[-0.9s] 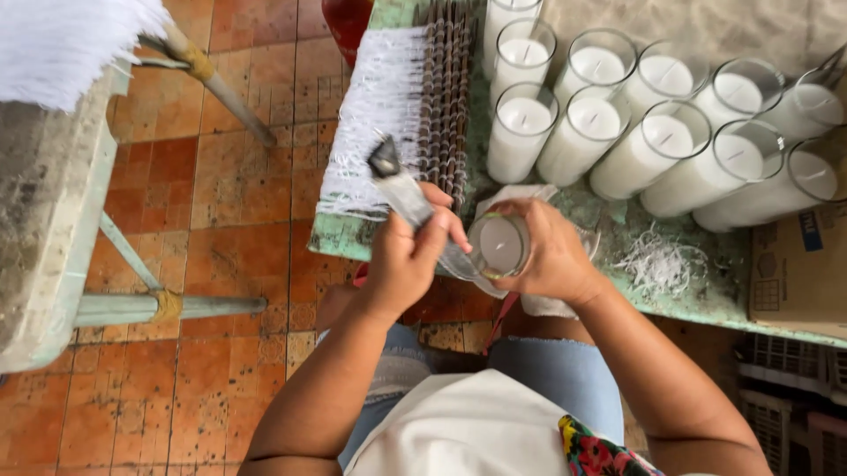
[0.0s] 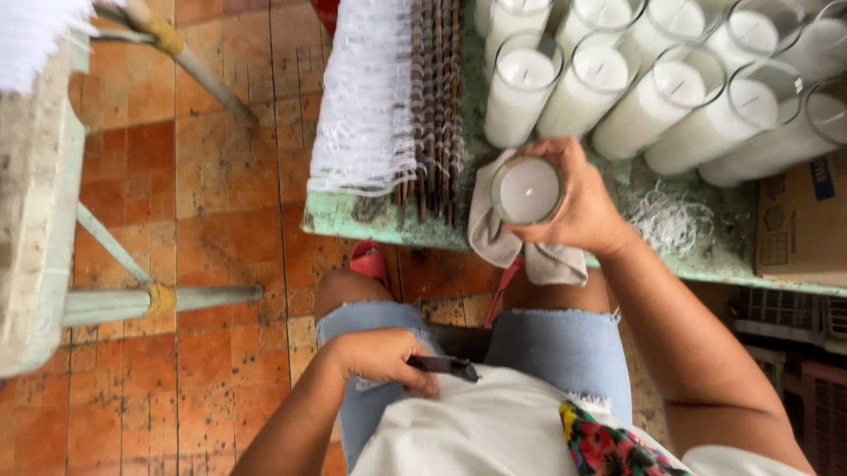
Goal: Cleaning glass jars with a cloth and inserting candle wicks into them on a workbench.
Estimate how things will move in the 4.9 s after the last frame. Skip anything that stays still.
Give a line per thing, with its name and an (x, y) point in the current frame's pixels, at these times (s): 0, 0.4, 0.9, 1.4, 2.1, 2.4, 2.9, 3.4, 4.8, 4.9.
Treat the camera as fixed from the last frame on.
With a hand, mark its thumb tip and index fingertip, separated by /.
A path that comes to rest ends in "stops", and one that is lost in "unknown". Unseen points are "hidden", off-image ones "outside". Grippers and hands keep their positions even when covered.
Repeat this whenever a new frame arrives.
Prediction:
white candle in glass jar: (525, 193) (514, 211) (505, 218) (511, 233) (508, 235) (502, 239) (501, 239) (503, 237) (588, 196) (592, 196)
knife with dark handle: (434, 365) (376, 216) (430, 219) (411, 226) (420, 256) (420, 247) (415, 244) (410, 259) (465, 306) (424, 303)
left hand: (440, 397)/(429, 393) (402, 209)/(435, 208) (470, 206)/(474, 203) (434, 219)/(445, 237) (445, 245)/(452, 234) (445, 235)/(451, 230) (440, 236)/(447, 226) (458, 245)/(468, 231) (476, 300)/(500, 300) (457, 295)/(480, 288)
right hand: (508, 227)/(538, 149) (488, 245)/(501, 167) (477, 251)/(487, 179) (495, 261)/(500, 195) (475, 256)/(492, 201) (469, 252)/(484, 204) (471, 250)/(484, 203) (469, 251)/(484, 203) (586, 224)/(612, 138) (576, 230)/(604, 150)

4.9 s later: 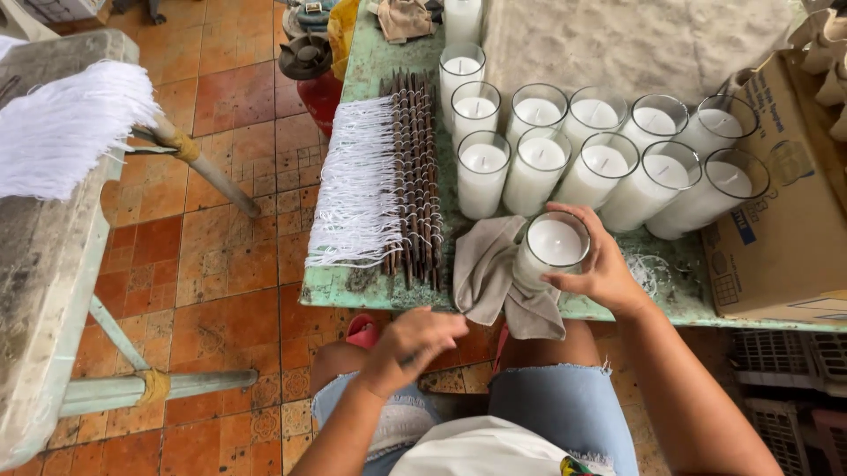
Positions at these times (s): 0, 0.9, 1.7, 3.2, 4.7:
white candle in glass jar: (551, 249) (483, 278) (484, 279) (568, 246) (524, 241)
knife with dark handle: (413, 354) (402, 297) (412, 282) (397, 204) (378, 220)
small grey cleaning cloth: (500, 278) (500, 278) (500, 278) (500, 278) (423, 374)
left hand: (442, 343)/(463, 337) (442, 283)/(447, 276) (438, 267)/(444, 260) (400, 213)/(392, 182) (421, 350)/(414, 358)
right hand: (541, 279)/(553, 211) (476, 301)/(475, 248) (473, 298)/(479, 251) (529, 268)/(586, 207) (495, 250)/(548, 205)

